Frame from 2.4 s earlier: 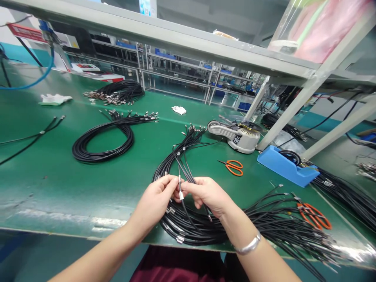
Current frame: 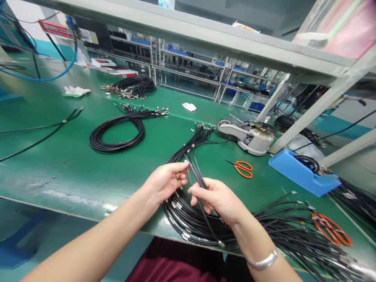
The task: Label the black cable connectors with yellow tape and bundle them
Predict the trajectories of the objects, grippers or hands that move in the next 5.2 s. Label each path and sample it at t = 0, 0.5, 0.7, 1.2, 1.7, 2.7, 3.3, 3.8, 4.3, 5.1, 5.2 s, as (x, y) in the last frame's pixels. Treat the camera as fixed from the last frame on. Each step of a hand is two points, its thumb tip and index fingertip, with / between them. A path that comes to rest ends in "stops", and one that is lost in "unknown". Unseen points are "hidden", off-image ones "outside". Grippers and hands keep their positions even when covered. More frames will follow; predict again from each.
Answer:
bundle of black cables with white labels: (199, 178) (205, 172) (199, 179) (195, 179) (196, 177) (198, 177) (204, 173) (200, 179) (203, 174) (197, 178) (199, 177)
left hand: (192, 164)/(190, 170) (169, 175)/(170, 176) (163, 191)/(172, 191) (184, 190)/(188, 200) (171, 152)/(171, 156) (194, 179)/(193, 175) (165, 206)/(174, 210) (179, 188)/(184, 196) (203, 207)/(201, 214) (191, 183)/(187, 191) (193, 177)/(188, 184)
right hand: (191, 188)/(194, 195) (200, 181)/(195, 185) (192, 188)/(189, 192) (182, 192)/(187, 199) (185, 196)/(190, 203) (184, 190)/(188, 196) (194, 180)/(192, 184) (188, 193)/(189, 198) (189, 187)/(193, 191) (188, 190)/(190, 199) (188, 188)/(192, 199)

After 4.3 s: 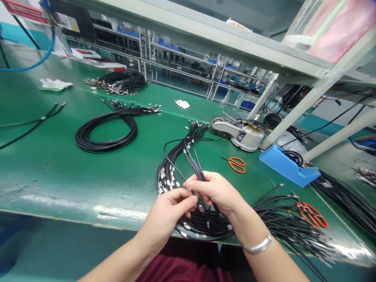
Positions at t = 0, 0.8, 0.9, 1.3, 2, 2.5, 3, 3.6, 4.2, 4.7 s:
bundle of black cables with white labels: (198, 171) (192, 174) (194, 174) (198, 169) (197, 169) (192, 174) (189, 177) (193, 175) (195, 176) (193, 178)
left hand: (199, 203)/(197, 209) (186, 180)/(182, 189) (189, 174)/(183, 181) (179, 158)/(180, 166) (187, 237)/(192, 234) (168, 187)/(161, 194) (185, 173)/(178, 182) (185, 181)/(185, 190) (167, 226)/(181, 225) (173, 213)/(173, 220)
right hand: (185, 184)/(189, 187) (183, 187)/(186, 196) (184, 185)/(188, 195) (189, 175)/(191, 185) (189, 176)/(192, 188) (182, 182)/(191, 190) (181, 192)/(181, 194) (184, 184)/(186, 188) (187, 183)/(196, 192) (184, 192)/(187, 191)

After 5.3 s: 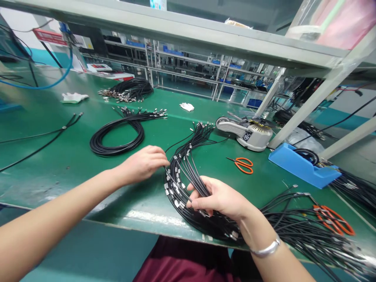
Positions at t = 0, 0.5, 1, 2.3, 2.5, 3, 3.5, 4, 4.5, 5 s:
bundle of black cables with white labels: (196, 180) (199, 180) (200, 174) (194, 179) (194, 179) (192, 178) (192, 174) (191, 180) (191, 177) (190, 177)
left hand: (162, 162)/(170, 168) (206, 212)/(207, 221) outside (174, 179)/(178, 186) (180, 184)/(187, 189) (189, 183)/(188, 190) (180, 184)/(188, 191) (192, 205)/(201, 216) (191, 199)/(195, 204) (181, 191)/(182, 195)
right hand: (189, 207)/(190, 191) (190, 200)/(192, 190) (195, 184)/(194, 184) (186, 192)/(189, 193) (184, 197)/(186, 193) (183, 196)/(189, 197) (185, 181)/(193, 194) (182, 195)/(190, 198) (184, 190)/(190, 195) (183, 190)/(189, 196)

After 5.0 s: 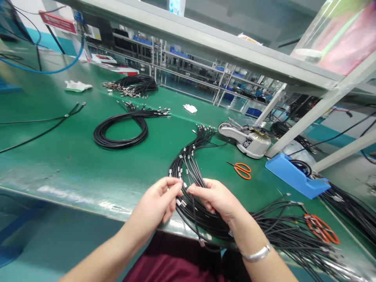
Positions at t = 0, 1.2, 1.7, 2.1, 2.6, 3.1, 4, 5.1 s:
left hand: (187, 190)/(187, 194) (179, 169)/(174, 172) (184, 161)/(182, 162) (189, 177)/(189, 185) (181, 151)/(177, 159) (184, 170)/(182, 174) (182, 153)/(180, 161) (169, 169)/(170, 173)
right hand: (189, 190)/(193, 195) (192, 190)/(191, 196) (184, 197)/(188, 197) (184, 195)/(187, 200) (188, 194)/(191, 201) (187, 198)/(190, 199) (191, 201)/(185, 198) (187, 197)/(186, 198)

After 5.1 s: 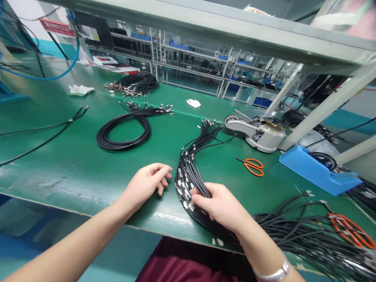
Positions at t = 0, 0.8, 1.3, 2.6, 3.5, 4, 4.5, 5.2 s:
bundle of black cables with white labels: (197, 181) (198, 180) (201, 180) (203, 177) (204, 176) (203, 178) stops
left hand: (174, 168)/(175, 172) (215, 224)/(206, 232) (204, 229)/(216, 229) (185, 175)/(190, 180) (179, 151)/(182, 144) (183, 193)/(193, 195) (187, 187)/(195, 182) (231, 230)/(222, 250)
right hand: (195, 198)/(193, 199) (192, 196)/(196, 204) (195, 193)/(203, 204) (198, 195)/(199, 197) (204, 194)/(201, 193) (198, 193)/(199, 195) (197, 198)/(195, 194) (198, 200)/(196, 193)

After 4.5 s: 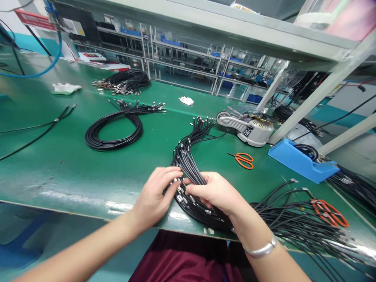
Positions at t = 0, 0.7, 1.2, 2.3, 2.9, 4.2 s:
left hand: (177, 182)/(184, 177) (218, 220)/(211, 239) (184, 177)/(180, 191) (175, 186)/(180, 190) (184, 182)/(185, 187) (219, 218)/(217, 228)
right hand: (187, 192)/(185, 189) (187, 194)/(186, 188) (185, 189)/(190, 196) (189, 194)/(190, 192) (185, 192)/(188, 189) (187, 190)/(193, 193)

